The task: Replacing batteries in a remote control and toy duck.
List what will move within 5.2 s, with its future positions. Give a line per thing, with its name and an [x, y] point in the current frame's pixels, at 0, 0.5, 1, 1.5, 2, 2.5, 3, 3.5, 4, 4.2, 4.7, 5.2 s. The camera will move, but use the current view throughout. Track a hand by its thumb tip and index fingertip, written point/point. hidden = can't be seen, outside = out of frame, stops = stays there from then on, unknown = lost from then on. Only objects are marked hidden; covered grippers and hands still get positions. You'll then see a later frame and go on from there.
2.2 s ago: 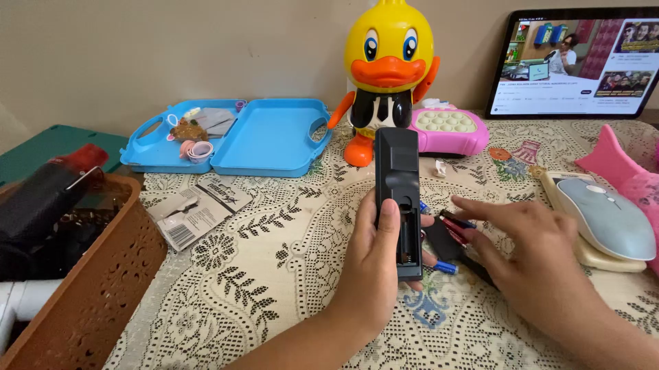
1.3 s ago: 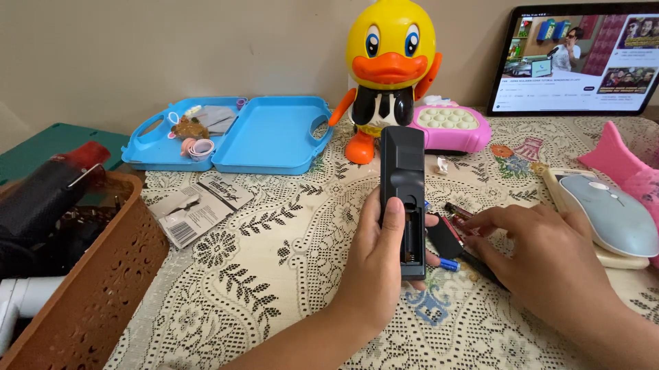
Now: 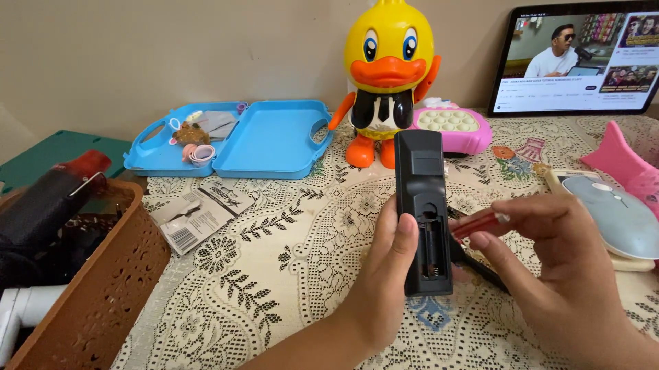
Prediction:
black remote control: [423, 212] [426, 214] [417, 213] [418, 213] [418, 212] [427, 210] [445, 215] [428, 210] [401, 194] [399, 182] [393, 180] [400, 188]
red battery: [478, 224] [448, 239] [437, 248] [426, 244] [430, 241] [432, 244] [444, 253] [431, 242] [405, 228] [404, 216] [397, 216] [397, 227]
blue and white ABC battery: [448, 265] [448, 265] [448, 265] [448, 265] [448, 265] [448, 265] [448, 265] [448, 265] [448, 265] [448, 265] [448, 265] [457, 246]
left hand: [400, 210]/[430, 194] [412, 221]/[430, 195] [428, 243]/[424, 194] [426, 245]/[425, 195] [434, 245]/[424, 194] [444, 251]/[430, 196] [453, 263]/[435, 204] [442, 237]/[434, 203] [416, 221]/[405, 187] [415, 210]/[401, 176] [375, 187]/[390, 167] [377, 195]/[402, 180]
right hand: [486, 244]/[501, 210] [471, 262]/[484, 240] [454, 281]/[465, 260] [456, 286]/[445, 265] [456, 277]/[450, 261] [459, 273]/[460, 262] [470, 282]/[492, 264] [451, 282]/[468, 249] [480, 240]/[474, 228] [475, 242]/[470, 228] [506, 272]/[503, 250] [477, 264]/[465, 231]

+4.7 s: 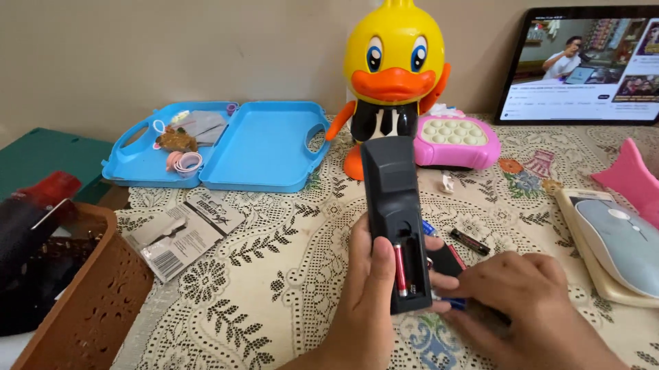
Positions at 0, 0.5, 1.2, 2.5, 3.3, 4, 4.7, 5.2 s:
black remote control: [396, 224] [405, 236] [411, 247] [446, 260] [437, 263] [430, 264] [431, 257] [395, 237]
red battery: [401, 269] [402, 286] [415, 314] [447, 308] [438, 310] [433, 309] [431, 301] [405, 273]
blue and white ABC battery: [453, 302] [462, 283] [475, 289] [466, 303] [451, 309] [444, 312] [444, 300] [415, 269]
left hand: [376, 237]/[393, 204] [379, 250]/[406, 220] [411, 270]/[418, 234] [451, 324]/[446, 247] [440, 305]/[440, 250] [433, 303]/[432, 248] [443, 314]/[436, 239] [425, 277]/[400, 223]
right hand: [514, 313]/[512, 289] [484, 305]/[471, 267] [485, 303]/[469, 259] [474, 327]/[470, 278] [465, 332]/[454, 282] [452, 350]/[442, 289] [459, 342]/[476, 237] [451, 337]/[462, 249]

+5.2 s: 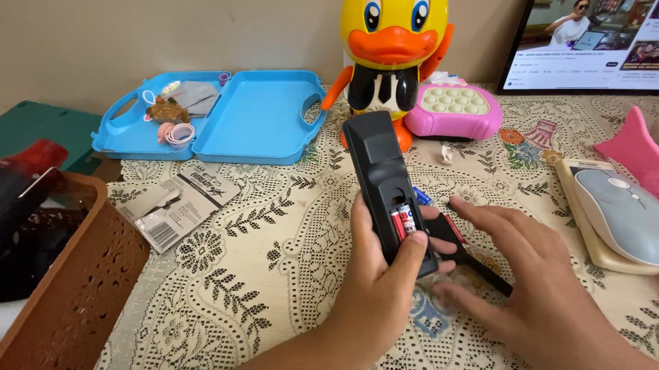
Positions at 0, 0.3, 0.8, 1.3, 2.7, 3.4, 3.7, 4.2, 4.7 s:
black remote control: [390, 195] [399, 199] [405, 207] [414, 208] [428, 208] [431, 210] [436, 213] [440, 214] [441, 216]
red battery: [399, 230] [406, 233] [412, 240] [419, 242] [424, 260] [425, 259] [429, 263] [432, 263] hidden
blue and white ABC battery: [410, 225] [417, 229] [423, 245] [429, 238] [435, 252] [436, 255] [440, 256] [443, 251] hidden
black battery cover: [444, 233] [444, 233] [446, 240] [469, 224] [500, 237] [480, 257] [462, 270] [455, 267] [446, 263]
left hand: [419, 232]/[396, 182] [427, 237]/[406, 191] [418, 226]/[410, 192] [437, 242]/[417, 194] [415, 224]/[428, 191] [413, 223]/[433, 196] [417, 229]/[436, 199] [420, 230]/[435, 200] [430, 236]/[443, 203]
right hand: [443, 292]/[456, 207] [458, 281]/[452, 221] [463, 276]/[456, 229] [485, 253]/[485, 201] [495, 249]/[539, 205] [488, 272]/[513, 230] [474, 287]/[486, 242] [471, 289]/[472, 234] [463, 286]/[454, 234]

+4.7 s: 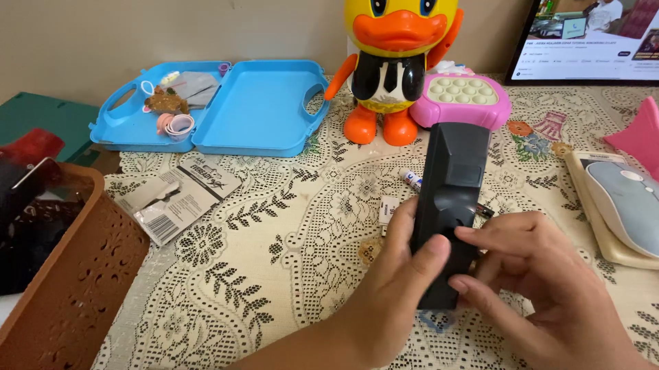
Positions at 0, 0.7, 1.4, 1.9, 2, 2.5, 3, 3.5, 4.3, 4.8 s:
black remote control: [447, 216] [434, 221] [437, 222] [438, 225] [440, 224] [441, 223] [460, 234] [456, 235] [462, 241] [456, 238]
black battery cover: [451, 264] [439, 263] [436, 264] [434, 271] [435, 271] [438, 271] [445, 280] stops
left hand: [436, 238]/[449, 202] [452, 265]/[443, 209] [437, 251]/[443, 206] [431, 243]/[442, 202] [431, 240]/[442, 203] [430, 238]/[451, 206] [440, 242]/[461, 208] [440, 242]/[457, 211] [443, 245]/[471, 214] [429, 240]/[452, 209]
right hand: [468, 288]/[459, 234] [460, 289]/[448, 231] [443, 310]/[440, 236] [447, 330]/[442, 251] [447, 328]/[441, 252] [441, 334]/[444, 312] [473, 271]/[470, 214] [469, 272]/[467, 211] [448, 298]/[484, 189] [449, 299]/[455, 206]

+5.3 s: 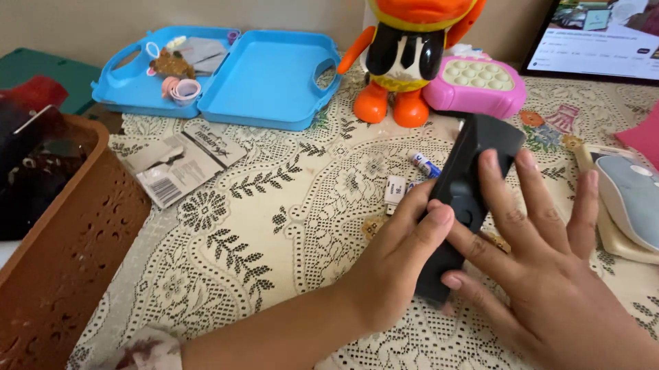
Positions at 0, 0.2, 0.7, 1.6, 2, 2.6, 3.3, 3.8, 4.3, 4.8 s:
black remote control: [464, 209] [448, 199] [441, 193] [435, 175] [458, 183] [436, 189] [440, 190] [437, 192] [439, 185] [436, 191]
black battery cover: [448, 251] [436, 245] [436, 229] [423, 222] hidden hidden hidden hidden hidden hidden
left hand: [438, 205]/[461, 185] [421, 196]/[453, 178] [411, 189]/[448, 180] [403, 182]/[445, 164] [486, 229]/[436, 147] [435, 191]/[438, 167] [431, 188]/[440, 167] [449, 201]/[434, 165] [460, 200]/[434, 174] [472, 212]/[430, 168]
right hand: [452, 283]/[439, 214] [441, 306]/[421, 234] [447, 314]/[417, 272] [481, 251]/[479, 225] [484, 247]/[474, 208] [474, 258]/[469, 211] [475, 259]/[469, 214] [476, 255]/[470, 209] [466, 267]/[479, 197] [454, 286]/[478, 193]

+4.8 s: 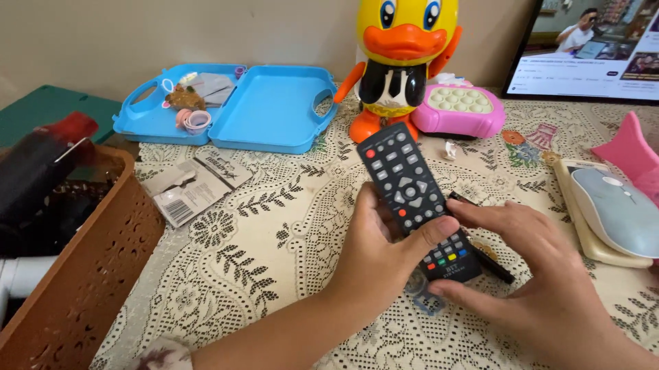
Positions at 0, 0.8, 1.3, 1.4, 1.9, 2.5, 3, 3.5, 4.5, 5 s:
black remote control: [419, 205] [445, 187] [442, 189] [442, 189] [435, 196] [434, 198] [428, 224] [437, 245] [446, 253] [442, 211]
left hand: [449, 222]/[414, 185] [379, 171]/[402, 177] [412, 184]/[411, 170] [416, 186]/[412, 167] [449, 223]/[394, 151] [448, 227]/[397, 154] [440, 250]/[395, 153] [438, 265]/[424, 156] [462, 279]/[444, 151] [458, 236]/[426, 153]
right hand: [440, 292]/[455, 205] [488, 240]/[492, 173] [470, 254]/[483, 180] [470, 253]/[484, 180] [455, 272]/[471, 186] [453, 276]/[470, 194] [454, 289]/[473, 226] [460, 284]/[479, 200] [465, 269]/[480, 206] [459, 264]/[463, 180]

